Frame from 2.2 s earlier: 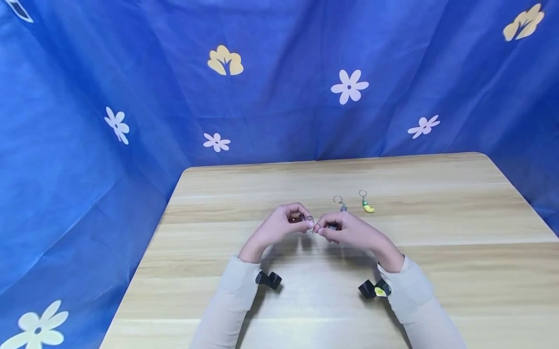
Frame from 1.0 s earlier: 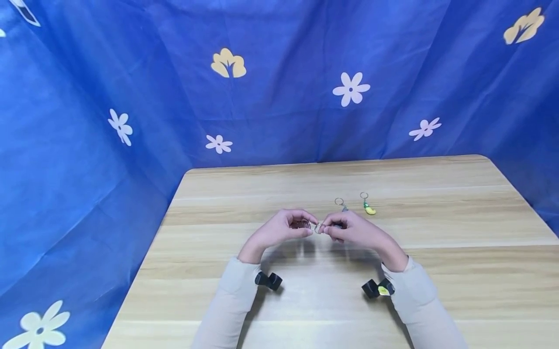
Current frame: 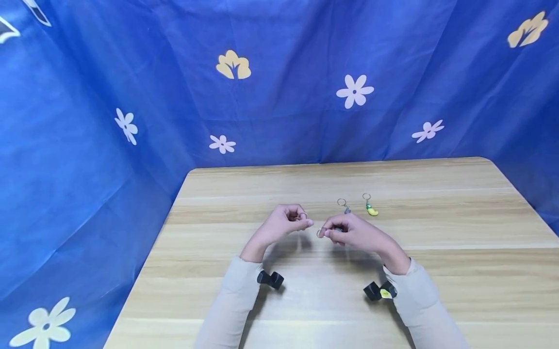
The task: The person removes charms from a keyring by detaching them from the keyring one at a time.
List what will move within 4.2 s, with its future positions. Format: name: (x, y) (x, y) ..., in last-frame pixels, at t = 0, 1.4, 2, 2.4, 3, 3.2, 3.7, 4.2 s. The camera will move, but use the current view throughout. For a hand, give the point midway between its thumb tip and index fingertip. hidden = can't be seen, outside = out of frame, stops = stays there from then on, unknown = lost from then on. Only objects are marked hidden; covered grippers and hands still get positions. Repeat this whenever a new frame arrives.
metal keyring with key: (304, 218) (307, 224) (309, 233) (300, 233) (304, 222) (310, 221) (312, 216) (313, 213)
blue figure charm with ring: (323, 233) (338, 230) (340, 238) (338, 231) (331, 220) (330, 222) (331, 214) (331, 212)
left hand: (295, 225) (298, 228) (298, 233) (290, 233) (295, 217) (297, 215) (299, 210) (296, 209)
right hand: (310, 236) (316, 226) (319, 227) (320, 221) (314, 210) (311, 209) (313, 202) (310, 200)

